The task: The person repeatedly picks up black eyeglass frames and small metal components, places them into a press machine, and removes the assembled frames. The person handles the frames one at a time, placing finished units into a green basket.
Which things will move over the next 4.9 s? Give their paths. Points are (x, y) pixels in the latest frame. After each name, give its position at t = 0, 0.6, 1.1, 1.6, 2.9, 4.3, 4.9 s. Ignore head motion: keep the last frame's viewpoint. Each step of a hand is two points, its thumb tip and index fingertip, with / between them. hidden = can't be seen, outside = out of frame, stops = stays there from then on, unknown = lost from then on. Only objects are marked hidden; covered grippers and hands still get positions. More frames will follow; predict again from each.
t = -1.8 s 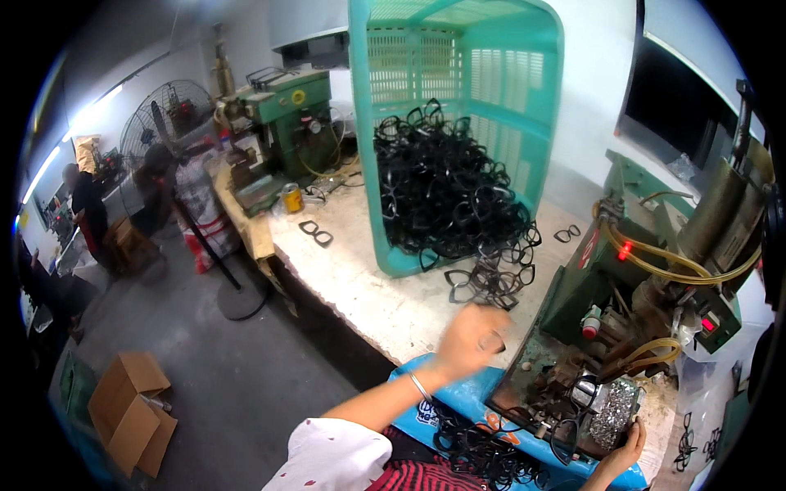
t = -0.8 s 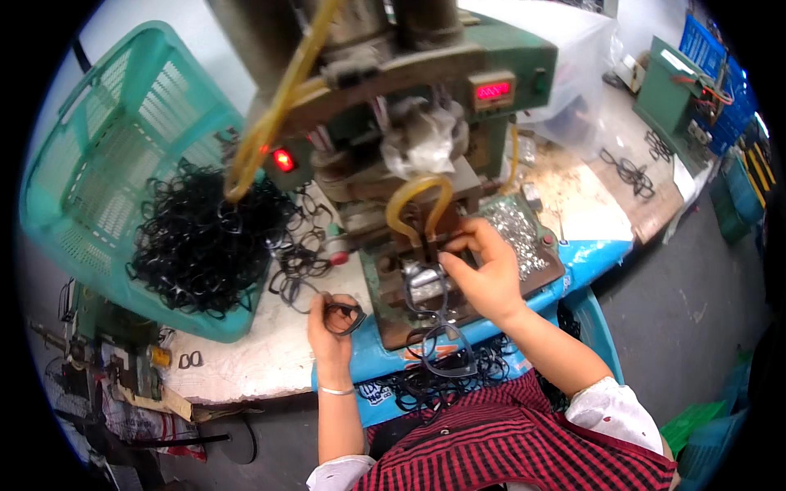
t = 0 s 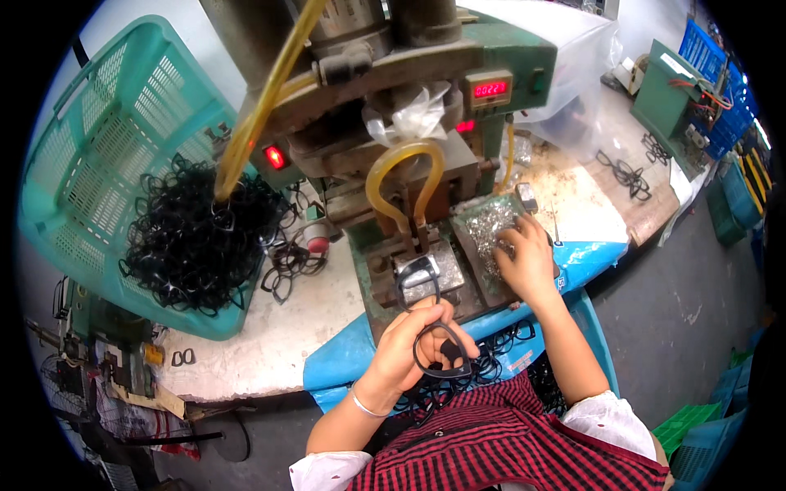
black eyeglass frame: hidden (278, 272) (286, 265) (306, 295) (296, 265) (429, 326) (427, 325)
left hand: (433, 303)/(440, 320) (370, 337)/(369, 335) (299, 284)/(297, 276) (312, 283)/(316, 289) (283, 237)/(303, 239) (429, 307)/(435, 323) (406, 337)/(424, 348)
right hand: (504, 250)/(505, 236) (513, 233)/(516, 227) (520, 253)/(520, 244) (438, 252)/(441, 223) (508, 232)/(507, 226) (512, 251)/(515, 244) (483, 241)/(484, 235)

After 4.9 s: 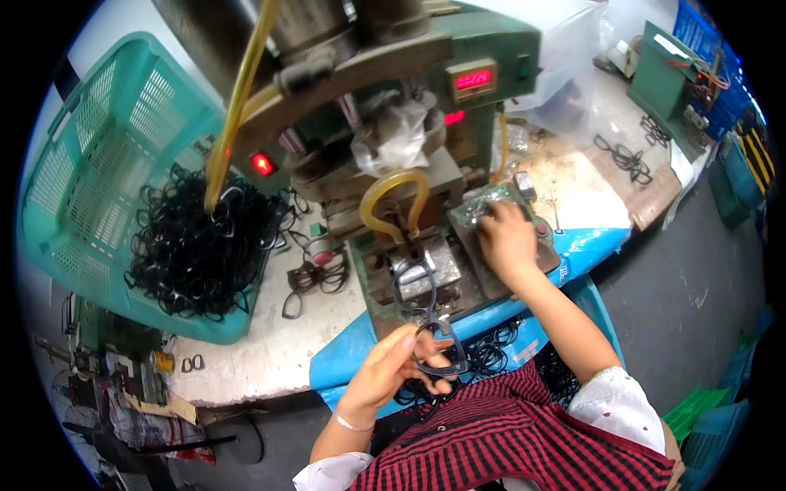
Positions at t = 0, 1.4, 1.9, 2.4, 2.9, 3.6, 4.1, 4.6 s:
black eyeglass frame: (297, 292) (290, 305) (321, 285) (350, 316) (400, 332) (344, 287) (337, 285) (403, 292)
left hand: (407, 332)/(426, 343) (272, 290)/(280, 299) (305, 236)/(302, 258) (326, 264)/(320, 287) (392, 312)/(369, 338) (322, 241)/(316, 260) (309, 233)/(307, 255) (468, 337)/(446, 349)
right hand: (485, 232)/(486, 226) (465, 237)/(461, 227) (425, 255)/(433, 210) (425, 257)/(435, 215) (426, 263)/(424, 216) (478, 242)/(474, 231) (424, 255)/(430, 217) (514, 232)/(519, 227)

